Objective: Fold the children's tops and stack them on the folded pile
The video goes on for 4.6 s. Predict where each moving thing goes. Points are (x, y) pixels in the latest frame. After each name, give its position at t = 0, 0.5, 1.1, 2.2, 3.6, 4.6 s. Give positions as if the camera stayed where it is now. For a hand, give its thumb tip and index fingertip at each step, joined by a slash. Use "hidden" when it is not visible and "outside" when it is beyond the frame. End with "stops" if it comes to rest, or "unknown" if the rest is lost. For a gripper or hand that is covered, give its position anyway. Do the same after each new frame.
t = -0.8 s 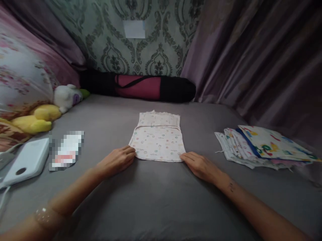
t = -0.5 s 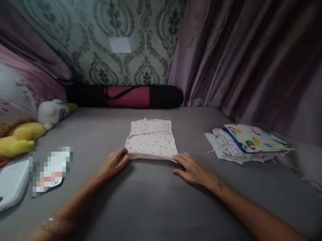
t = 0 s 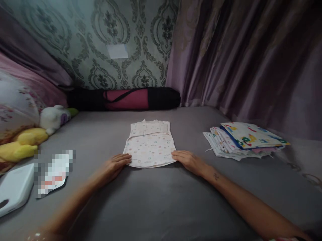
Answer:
white patterned children's top: (150, 144) (153, 161) (152, 144) stops
left hand: (124, 164)/(132, 161) (112, 184)/(126, 181) (127, 141)/(130, 140) (132, 136)/(130, 138) (147, 140)/(147, 134) (149, 143)/(147, 136)
right hand: (179, 159)/(171, 159) (196, 173)/(183, 174) (174, 132)/(173, 132) (173, 133)/(175, 134) (151, 141)/(149, 134) (155, 141)/(155, 133)

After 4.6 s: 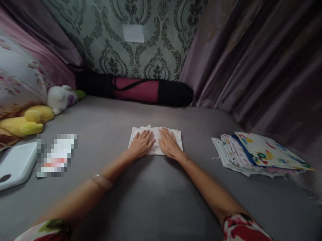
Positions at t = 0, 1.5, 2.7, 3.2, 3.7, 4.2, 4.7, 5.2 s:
left hand: (153, 140)/(152, 132) (148, 144)/(143, 132) (152, 130)/(153, 128) (147, 130)/(145, 128) (143, 125)/(142, 124) (134, 145)/(141, 147) (146, 145)/(150, 141) (156, 141)/(156, 133)
right hand: (160, 140)/(160, 131) (168, 143)/(172, 133) (161, 134)/(160, 128) (170, 132)/(170, 129) (179, 128)/(177, 127) (184, 151)/(175, 151) (169, 149)/(163, 143) (158, 142)/(157, 133)

